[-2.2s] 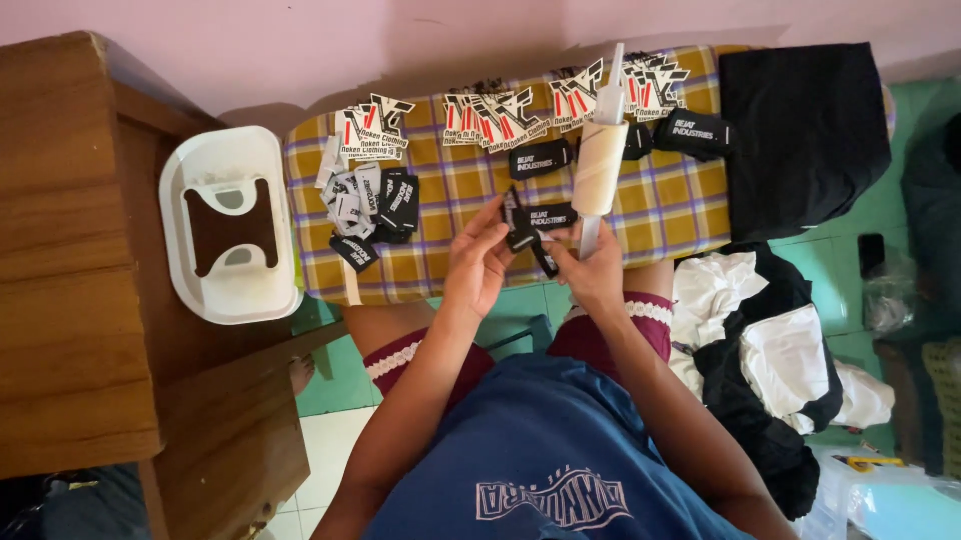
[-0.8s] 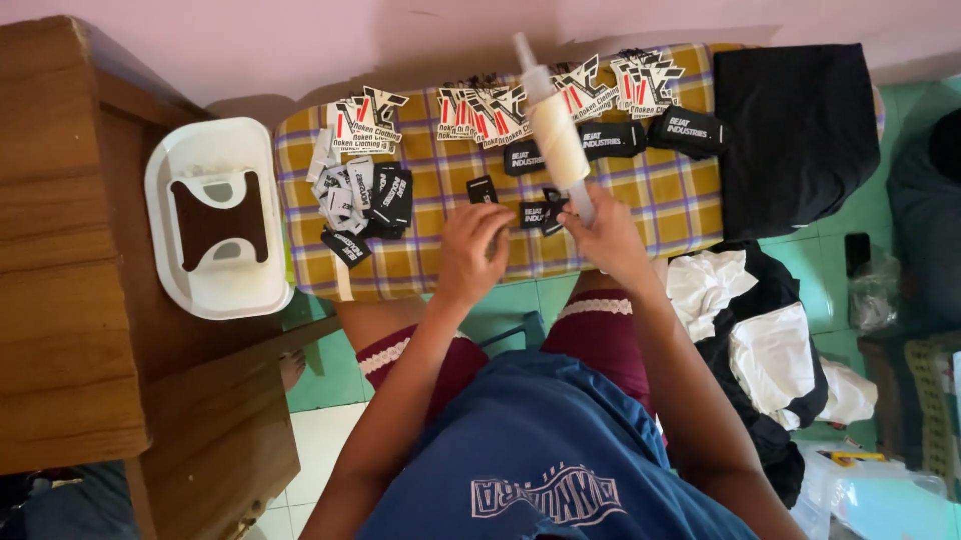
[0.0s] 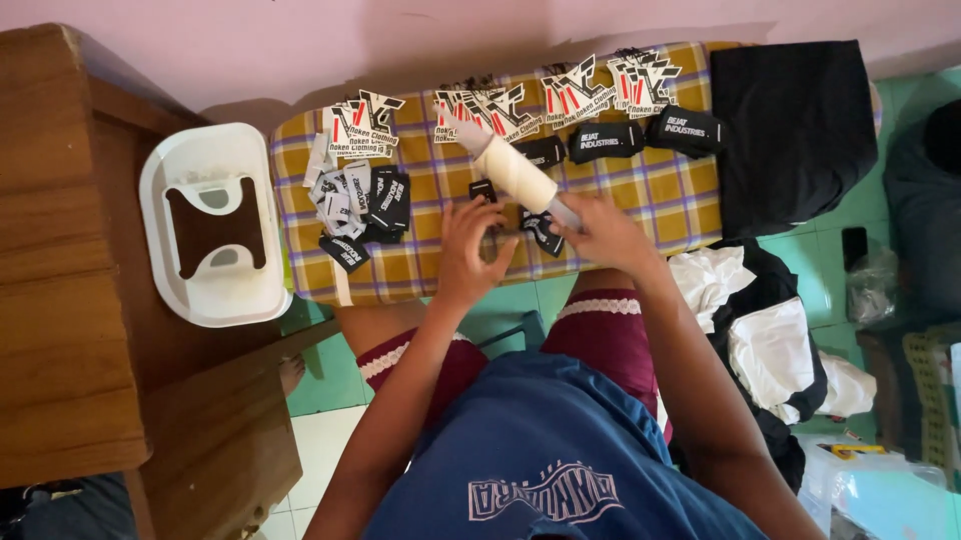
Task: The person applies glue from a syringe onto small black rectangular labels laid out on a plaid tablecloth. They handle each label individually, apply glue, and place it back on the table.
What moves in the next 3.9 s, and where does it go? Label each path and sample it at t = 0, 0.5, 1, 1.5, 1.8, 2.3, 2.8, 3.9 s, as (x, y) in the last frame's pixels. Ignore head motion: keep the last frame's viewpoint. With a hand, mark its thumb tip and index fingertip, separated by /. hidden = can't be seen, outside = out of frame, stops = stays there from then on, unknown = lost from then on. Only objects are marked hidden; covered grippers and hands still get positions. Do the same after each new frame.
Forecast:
large syringe with cardboard sleeve: (517, 174) (541, 156) (558, 132) (568, 150) (554, 155) (605, 153) (551, 253) (557, 250)
black rectangular label: (541, 228) (546, 219) (536, 204) (540, 193) (548, 197) (553, 204) stops
left hand: (517, 237)/(507, 220) (533, 221)/(520, 210) (529, 209)/(521, 220) (528, 206)/(519, 203) (539, 220)/(536, 215) (544, 231)/(535, 222) (526, 236)/(525, 208) (526, 236)/(542, 209)
right hand: (556, 233)/(560, 220) (563, 231)/(577, 215) (552, 215)/(582, 201) (557, 212)/(591, 203) (555, 213)/(587, 207) (574, 215)/(599, 218) (561, 314)/(555, 296) (564, 310)/(587, 255)

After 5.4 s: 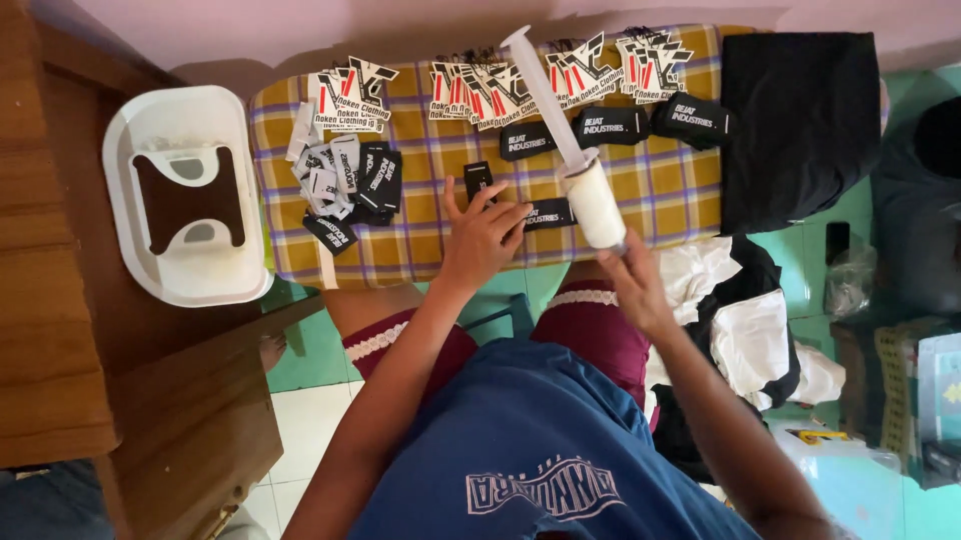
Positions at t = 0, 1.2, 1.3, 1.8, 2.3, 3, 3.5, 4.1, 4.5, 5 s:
large syringe with cardboard sleeve: (593, 206) (554, 233) (554, 252) (572, 280) (577, 307) (584, 317) (563, 358) (562, 349) (569, 300) (577, 314)
left hand: (524, 217)/(531, 207) (523, 232)/(530, 222) (523, 231)/(528, 224) (487, 220)/(499, 214) (463, 219)/(515, 197) (440, 244)/(506, 240) (483, 287)/(481, 326) (451, 253)/(495, 262) (488, 322)/(493, 281) (465, 291)/(498, 276)
right hand: (603, 257)/(596, 241) (562, 279)/(560, 292) (562, 296)/(559, 305) (583, 322)/(574, 319) (607, 331)/(607, 325) (631, 344)/(621, 322) (613, 383)/(595, 359) (612, 378)/(598, 350) (621, 303)/(615, 286) (611, 330)/(626, 316)

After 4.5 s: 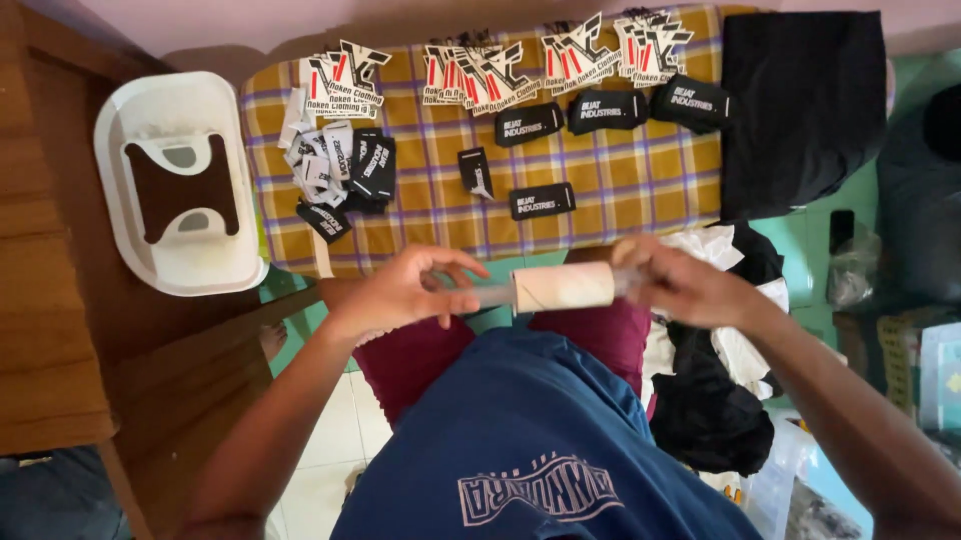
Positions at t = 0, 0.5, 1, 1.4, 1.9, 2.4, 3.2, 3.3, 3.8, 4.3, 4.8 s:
large syringe with cardboard sleeve: (563, 287) (570, 300) (576, 297) (577, 293) (564, 308) (546, 246) (530, 137) (528, 106) (497, 61) (484, 57) (519, 187)
left hand: (480, 308)/(486, 268) (454, 276)/(490, 262) (439, 256)/(473, 298) (429, 239)/(475, 297) (414, 232)/(467, 300) (413, 188)/(470, 208) (560, 140)/(554, 142) (560, 114)/(559, 123) (511, 55)/(528, 80) (497, 53)/(516, 72) (536, 235)/(523, 171)
right hand: (616, 290)/(610, 273) (607, 317)/(622, 303) (616, 300)/(640, 292) (604, 293)/(625, 282) (589, 309)/(585, 299) (542, 275)/(556, 265) (510, 195)/(539, 205) (509, 170)/(540, 180) (484, 130)/(521, 137) (462, 124)/(497, 132) (572, 179)/(605, 123)

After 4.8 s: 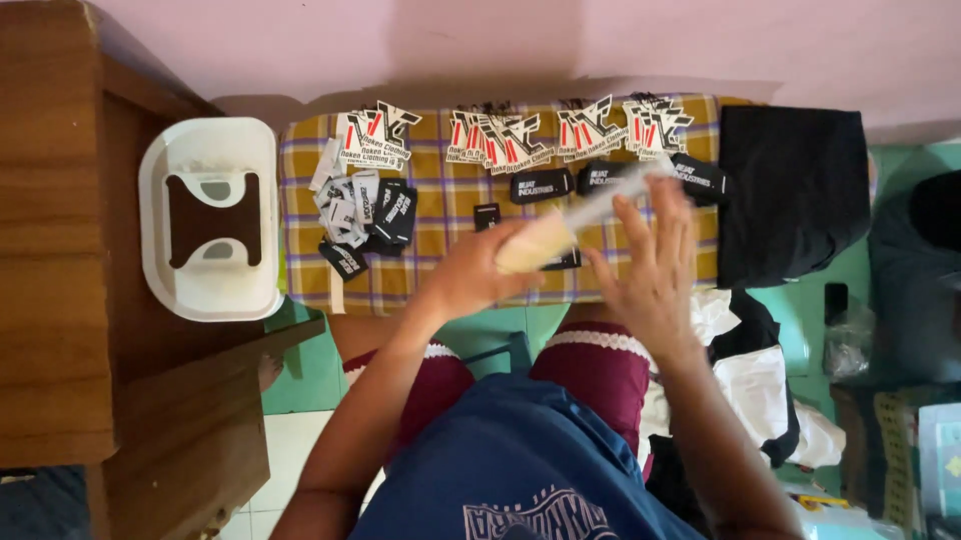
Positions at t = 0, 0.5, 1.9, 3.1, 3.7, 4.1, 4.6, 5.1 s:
large syringe with cardboard sleeve: (533, 245) (501, 304) (518, 361) (540, 335) (567, 294) (547, 261) (566, 271) (549, 280)
left hand: (547, 290)/(538, 231) (470, 314)/(468, 287) (479, 372)/(504, 345) (497, 285)/(538, 274) (528, 301)/(498, 211) (526, 286)/(523, 270) (539, 280)/(537, 263) (535, 285)/(529, 273)
right hand: (582, 242)/(616, 196) (613, 339)/(607, 317) (569, 387)/(560, 363) (571, 348)/(566, 329) (577, 342)/(557, 345) (545, 314)/(529, 310) (563, 321)/(548, 319) (548, 330)/(535, 329)

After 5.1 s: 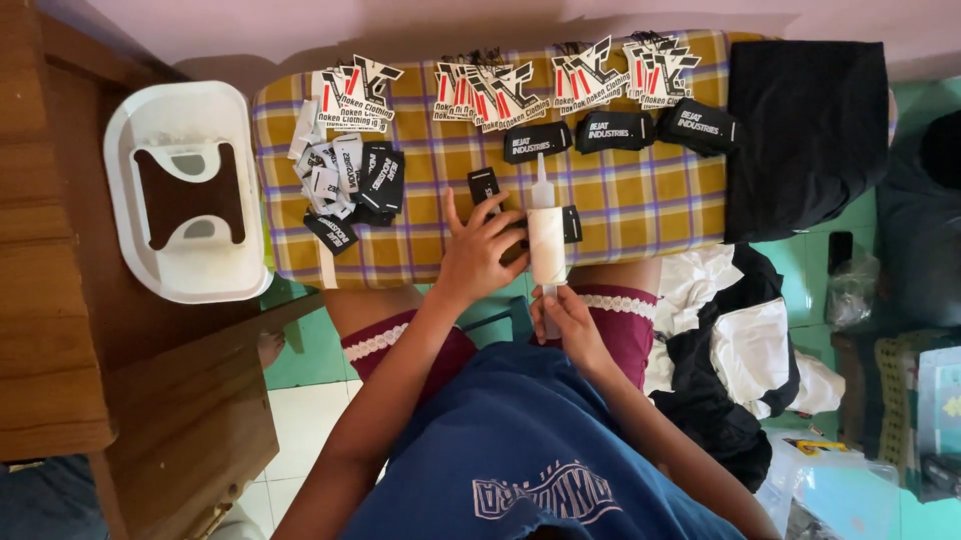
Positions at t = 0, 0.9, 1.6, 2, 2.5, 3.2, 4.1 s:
large syringe with cardboard sleeve: (547, 245) (560, 233) (560, 234) (548, 236) (548, 225) (578, 220) (548, 236)
right hand: (547, 296)/(533, 295) (571, 286)/(556, 288) (576, 277)/(558, 291) (556, 289)/(550, 287) (545, 306)/(543, 280) (570, 298)/(560, 298) (553, 303)/(541, 308)

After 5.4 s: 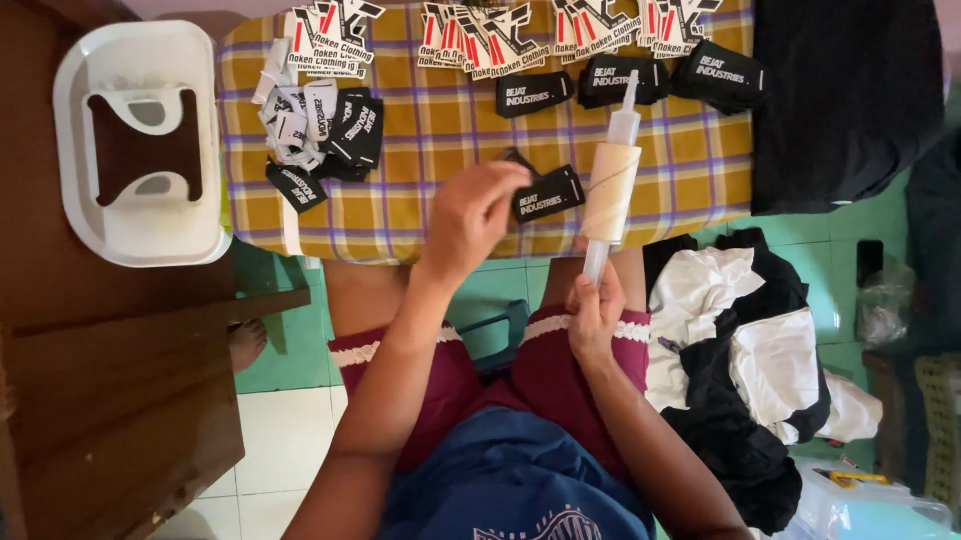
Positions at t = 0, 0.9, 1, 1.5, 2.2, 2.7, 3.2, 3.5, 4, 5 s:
large syringe with cardboard sleeve: (610, 192) (599, 190) (600, 191) (596, 192) (553, 192) (558, 197) (581, 195) (611, 195) (615, 194) (579, 199)
black rectangular label: (515, 164) (543, 184) (546, 187) (546, 190) (528, 195) (531, 197) (543, 194) (553, 199) (516, 188) (501, 190)
black rectangular label: (547, 195) (547, 195) (547, 195) hidden hidden hidden hidden hidden (522, 166) (491, 165)
left hand: (515, 183)/(533, 187) (548, 224)/(543, 197) (548, 221)/(544, 204) (552, 221)/(550, 180) (528, 196)/(526, 197) (525, 197)/(523, 198) (525, 197)/(523, 200) (547, 233)/(544, 198) (513, 198)/(513, 172) (485, 185)/(489, 180)
right hand: (586, 271)/(571, 258) (581, 273)/(569, 245) (581, 273)/(572, 244) (579, 272)/(564, 252) (557, 273)/(541, 252) (561, 276)/(542, 267) (576, 275)/(559, 279) (590, 275)/(574, 262) (590, 272)/(574, 281) (568, 279)/(556, 257)

